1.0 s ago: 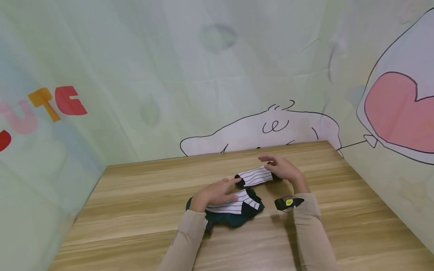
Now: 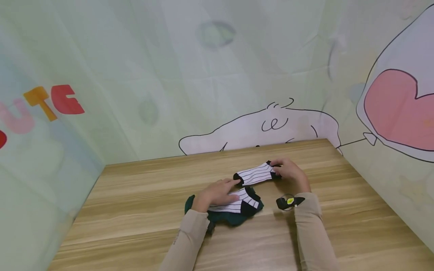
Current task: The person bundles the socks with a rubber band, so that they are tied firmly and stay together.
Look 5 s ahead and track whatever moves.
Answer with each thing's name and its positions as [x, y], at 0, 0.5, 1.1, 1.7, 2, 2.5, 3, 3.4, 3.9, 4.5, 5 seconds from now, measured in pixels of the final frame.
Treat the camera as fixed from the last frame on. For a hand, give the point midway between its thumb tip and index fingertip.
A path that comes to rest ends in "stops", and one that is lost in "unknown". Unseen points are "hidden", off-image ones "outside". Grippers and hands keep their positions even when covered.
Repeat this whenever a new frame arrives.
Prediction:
white striped sock with black heel and toe: [258, 175] [257, 177] [255, 176] [247, 171] [244, 172] [239, 172] [234, 172] [232, 174] [230, 181] [229, 191] [229, 195]
left hand: [231, 187] [230, 187] [228, 182] [221, 173] [217, 171] [211, 170] [205, 170] [201, 171] [197, 174] [196, 182] [196, 187]
right hand: [263, 166] [264, 167] [261, 162] [257, 158] [254, 158] [252, 157] [248, 158] [247, 160] [247, 170] [248, 182] [248, 185]

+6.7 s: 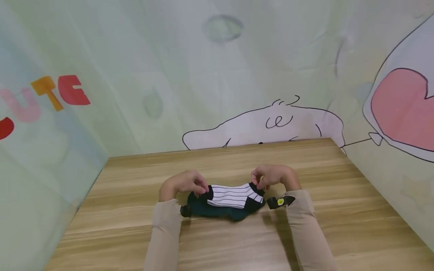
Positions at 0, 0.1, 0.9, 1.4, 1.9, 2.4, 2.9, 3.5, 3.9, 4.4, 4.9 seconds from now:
left hand: [199, 190] [198, 191] [196, 192] [200, 188] [208, 183] [214, 183] [220, 186] [224, 188] [226, 190] [230, 191] [234, 191]
right hand: [249, 186] [249, 186] [251, 185] [251, 184] [251, 181] [256, 180] [263, 182] [269, 186] [272, 191] [274, 195] [275, 196]

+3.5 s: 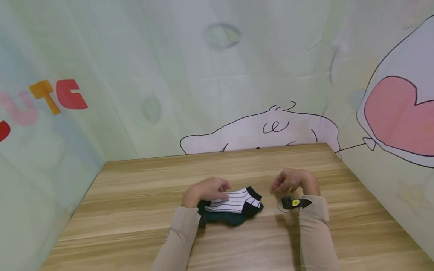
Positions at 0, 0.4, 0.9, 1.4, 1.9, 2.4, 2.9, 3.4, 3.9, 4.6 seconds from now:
white striped sock with black heel and toe: [232, 201] [232, 201] [232, 201] [235, 206] [236, 206] [236, 208] [234, 210] [231, 209] [230, 208] [226, 205]
thin blue rubber band: [285, 205] [285, 205] [285, 205] [284, 204] [282, 202] [277, 194] [274, 191] [272, 189] [270, 187] [266, 182]
left hand: [222, 192] [224, 194] [228, 195] [232, 195] [233, 197] [233, 197] [233, 198] [235, 191] [238, 188] [232, 185]
right hand: [266, 190] [270, 195] [272, 199] [272, 200] [272, 199] [268, 188] [265, 184] [263, 180] [260, 179] [256, 176]

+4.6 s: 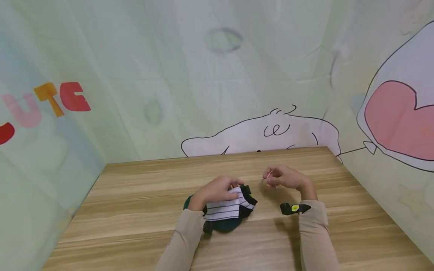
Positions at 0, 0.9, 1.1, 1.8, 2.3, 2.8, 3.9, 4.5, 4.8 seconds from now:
white striped sock with black heel and toe: [227, 208] [220, 195] [218, 193] [219, 186] [220, 185] [220, 184] stops
stack of dark green and striped socks: [227, 222] [225, 204] [224, 202] [226, 195] [226, 194] [226, 192] stops
thin blue rubber band: [267, 184] [260, 171] [256, 169] [255, 163] [254, 159] [253, 159] [246, 159] [239, 163] [239, 163]
left hand: [233, 188] [221, 171] [218, 169] [216, 161] [217, 160] [215, 159] stops
right hand: [257, 179] [251, 160] [248, 157] [244, 153] [244, 151] [243, 154] [232, 155] [226, 159] [225, 159]

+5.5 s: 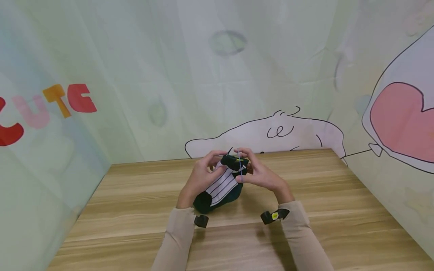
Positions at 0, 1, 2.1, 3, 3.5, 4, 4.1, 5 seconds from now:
white striped sock with black heel and toe: [223, 186] [224, 189] [226, 192] [228, 193] [231, 192] [236, 188] [236, 188] [232, 188]
stack of dark green and striped socks: [230, 194] [232, 196] [233, 200] [235, 200] [241, 200] [247, 196] [247, 196] [242, 196]
thin blue rubber band: [241, 166] [236, 169] [234, 174] [230, 175] [233, 173] [238, 173] stops
left hand: [218, 160] [221, 161] [224, 169] [221, 173] [223, 172] [223, 172] [223, 172] [223, 168]
right hand: [227, 163] [225, 166] [222, 171] [223, 171] [229, 168] [234, 161] [234, 161] [229, 162]

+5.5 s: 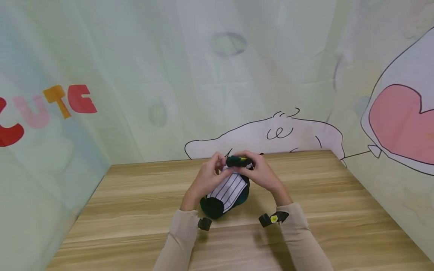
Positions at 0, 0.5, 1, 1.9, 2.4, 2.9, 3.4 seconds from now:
white striped sock with black heel and toe: [229, 188] [225, 188] [219, 188] [217, 184] [218, 179] [216, 176] [216, 172]
stack of dark green and striped socks: [238, 196] [235, 197] [227, 197] [225, 192] [226, 186] [226, 182] [227, 178]
thin blue rubber band: [234, 174] [233, 176] [232, 175] [234, 172] [234, 169] [235, 173] [236, 153]
left hand: [221, 166] [219, 166] [213, 164] [208, 160] [205, 156] [202, 154] [199, 152]
right hand: [226, 162] [227, 161] [229, 164] [240, 172] [243, 177] [244, 188] [261, 149]

